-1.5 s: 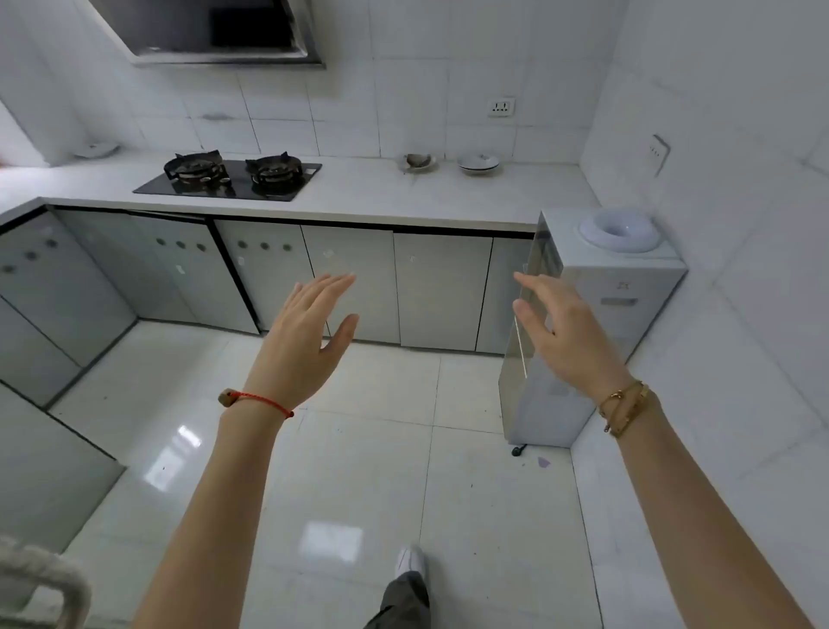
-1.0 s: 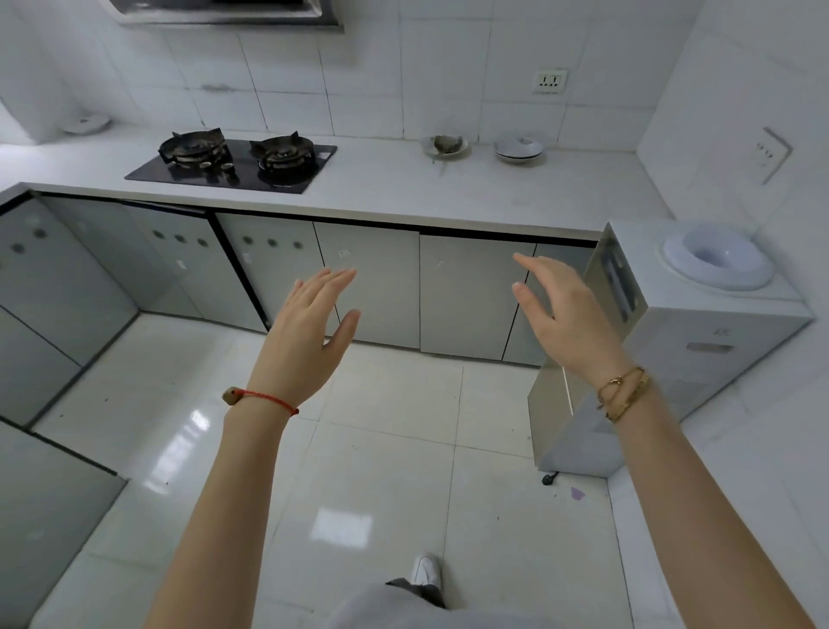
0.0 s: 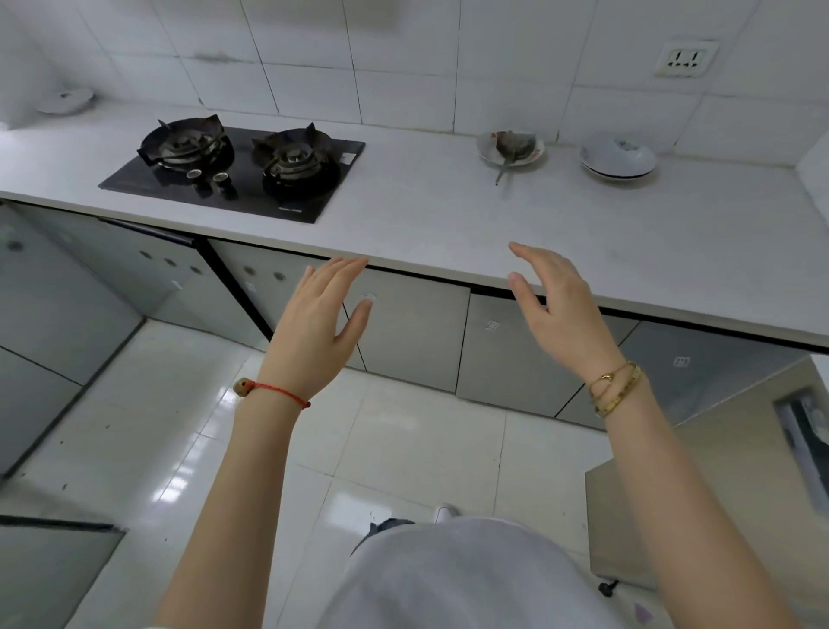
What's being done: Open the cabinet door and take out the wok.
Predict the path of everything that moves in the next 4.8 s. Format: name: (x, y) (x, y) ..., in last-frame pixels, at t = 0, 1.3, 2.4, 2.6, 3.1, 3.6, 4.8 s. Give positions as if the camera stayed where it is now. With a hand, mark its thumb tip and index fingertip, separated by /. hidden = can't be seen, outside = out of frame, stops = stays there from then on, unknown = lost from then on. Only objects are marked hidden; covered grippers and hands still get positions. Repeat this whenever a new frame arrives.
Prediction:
grey cabinet door with black frame: (531, 355) (531, 355) (531, 355) (540, 349) (540, 351) (538, 371) (617, 435)
left hand: (366, 300)/(364, 260) (415, 209)/(429, 192) (459, 325)/(463, 307) (462, 325)/(465, 306) (462, 327)/(467, 312) (470, 365)/(467, 359) (549, 482)/(572, 467)
right hand: (515, 275)/(513, 246) (476, 216)/(488, 206) (480, 298)/(484, 296) (480, 290)/(478, 293) (470, 293)/(466, 304) (472, 334)/(474, 347) (585, 466)/(595, 466)

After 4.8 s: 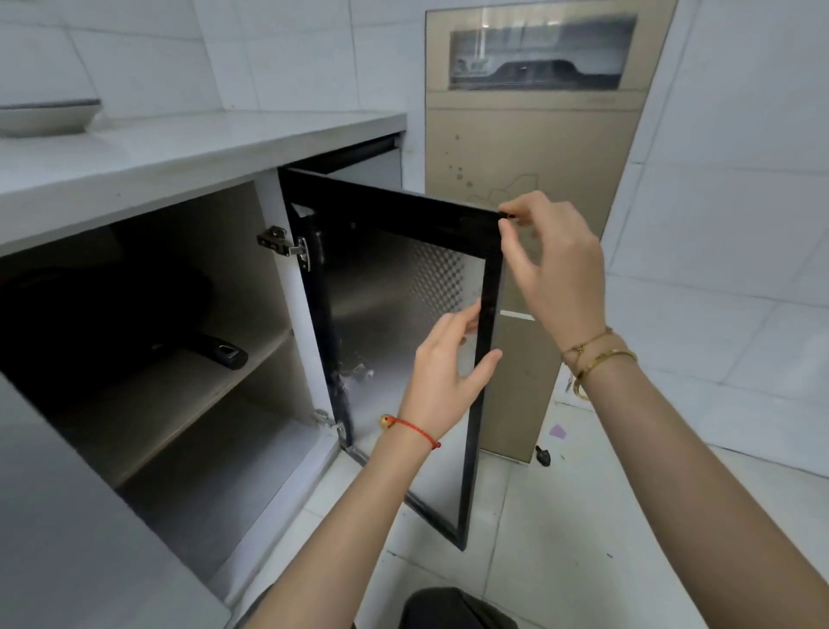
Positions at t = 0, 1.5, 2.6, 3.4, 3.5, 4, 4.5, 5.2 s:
grey cabinet door with black frame: (402, 353) (412, 327) (415, 312) stops
black wok: (104, 311) (104, 311) (104, 311) (94, 315) (96, 314) (111, 323) (152, 290) (170, 172)
left hand: (499, 348)/(481, 299) (502, 312)/(504, 260) (186, 371)/(173, 371) (183, 337)/(189, 337) (183, 338)/(190, 336) (201, 351)/(207, 349) (247, 363)/(259, 361) (313, 319)/(340, 331)
right hand: (509, 219)/(507, 215) (545, 211)/(545, 173) (215, 326)/(224, 316) (183, 353)/(196, 358) (183, 353)/(195, 356) (206, 367)/(214, 372) (242, 369)/(253, 381) (297, 335)/(327, 364)

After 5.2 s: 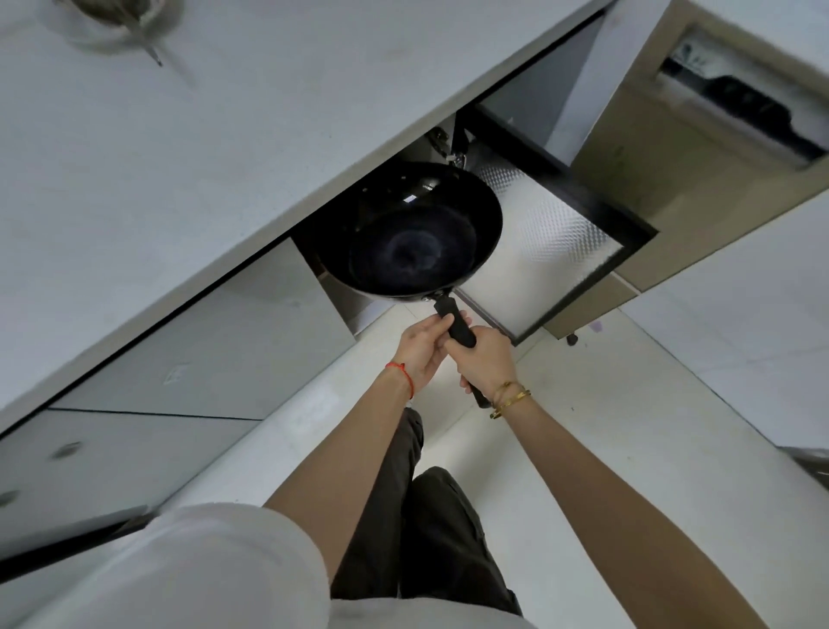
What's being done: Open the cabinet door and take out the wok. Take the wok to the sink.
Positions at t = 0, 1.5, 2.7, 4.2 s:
black wok: (408, 231) (365, 276) outside hidden
left hand: (453, 319)/(463, 317) (440, 521)/(463, 486) outside/(297, 606) unknown
right hand: (445, 339)/(453, 357) (417, 594)/outside outside unknown

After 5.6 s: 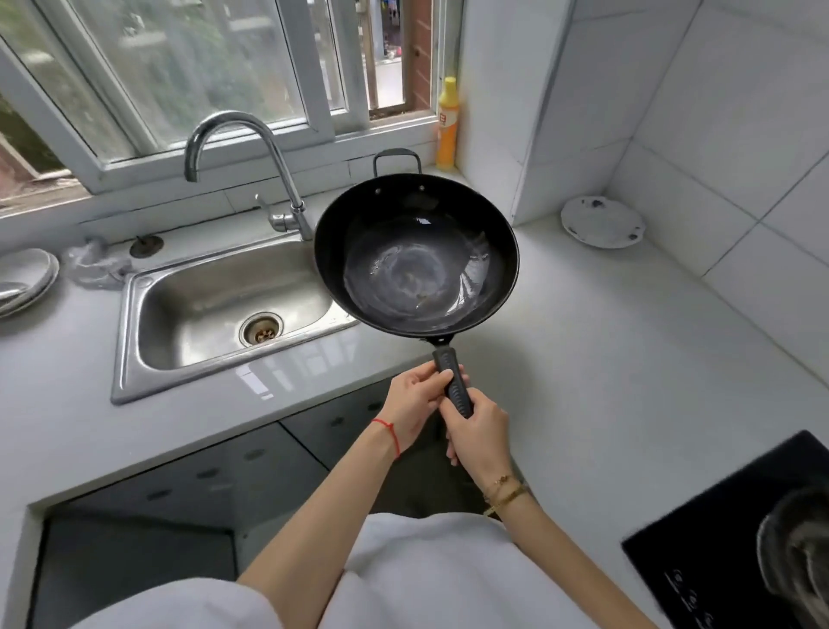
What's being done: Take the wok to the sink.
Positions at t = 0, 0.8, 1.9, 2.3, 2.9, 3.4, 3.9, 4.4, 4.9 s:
black wok: (416, 255) (418, 212) (419, 220) stops
left hand: (451, 374)/(460, 364) (455, 289)/(459, 287) (458, 291)/(461, 289) (455, 289)/(456, 290) (419, 307)/(411, 292) (404, 295)/(400, 278) (422, 278)/(419, 272) (460, 284)/(459, 299) (462, 290)/(464, 294)
right hand: (443, 393)/(445, 400) (447, 296)/(451, 307) (453, 302)/(458, 311) (454, 300)/(469, 312) (488, 301)/(499, 297) (480, 283)/(495, 277) (459, 283)/(475, 275) (450, 302)/(466, 302) (453, 301)/(458, 302)

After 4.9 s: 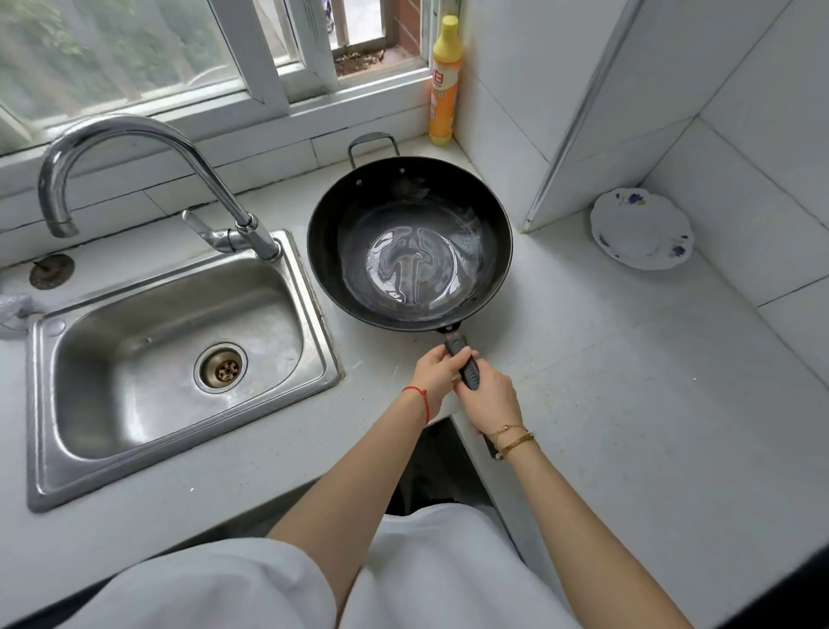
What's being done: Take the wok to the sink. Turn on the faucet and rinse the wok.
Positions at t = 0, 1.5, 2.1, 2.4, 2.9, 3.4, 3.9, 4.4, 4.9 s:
black wok: (409, 244) (289, 356) (166, 395) (140, 379) (144, 342) (153, 344) stops
left hand: (468, 355)/(469, 354) (339, 528)/(350, 513) (212, 566)/(230, 551) (183, 529)/(198, 520) (176, 466)/(187, 457) (186, 470)/(202, 460) stops
right hand: (457, 373)/(463, 368) (325, 550)/(333, 536) (195, 594)/(214, 570) (175, 556)/(193, 538) (172, 491)/(183, 482) (181, 495)/(198, 477) (184, 477)/(220, 493) (216, 287)/(218, 273) (188, 245)/(190, 223)

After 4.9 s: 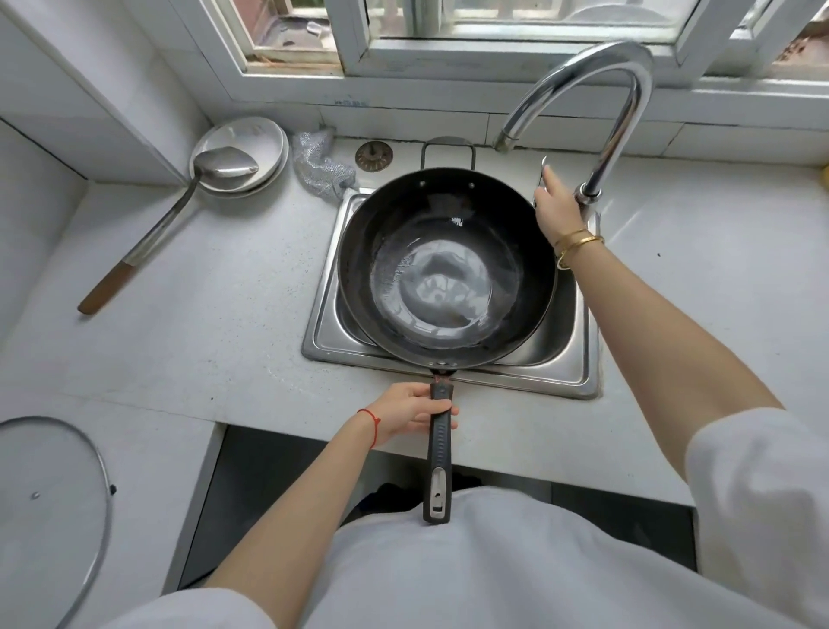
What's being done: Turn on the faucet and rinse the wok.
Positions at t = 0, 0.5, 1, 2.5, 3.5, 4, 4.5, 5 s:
black wok: (447, 268) (447, 268) (444, 270) (438, 282) (438, 277) (448, 294) (422, 277) (428, 284)
chrome faucet lever: (543, 174) (530, 173) (531, 180) (520, 200) (520, 200) (520, 200) (520, 200) hidden
left hand: (451, 404)/(454, 398) (449, 403)/(453, 397) (451, 405)/(453, 399) (453, 405)/(462, 405) (461, 421)/(466, 420) (467, 430)/(477, 435) (460, 421)/(466, 424) (454, 422)/(465, 424)
right hand: (542, 194)/(545, 171) (534, 191)/(533, 169) (543, 206)/(531, 202) (434, 428)/(433, 447) (437, 447)/(433, 466) (442, 454)/(441, 477) (441, 457)/(438, 474) (433, 451)/(430, 465)

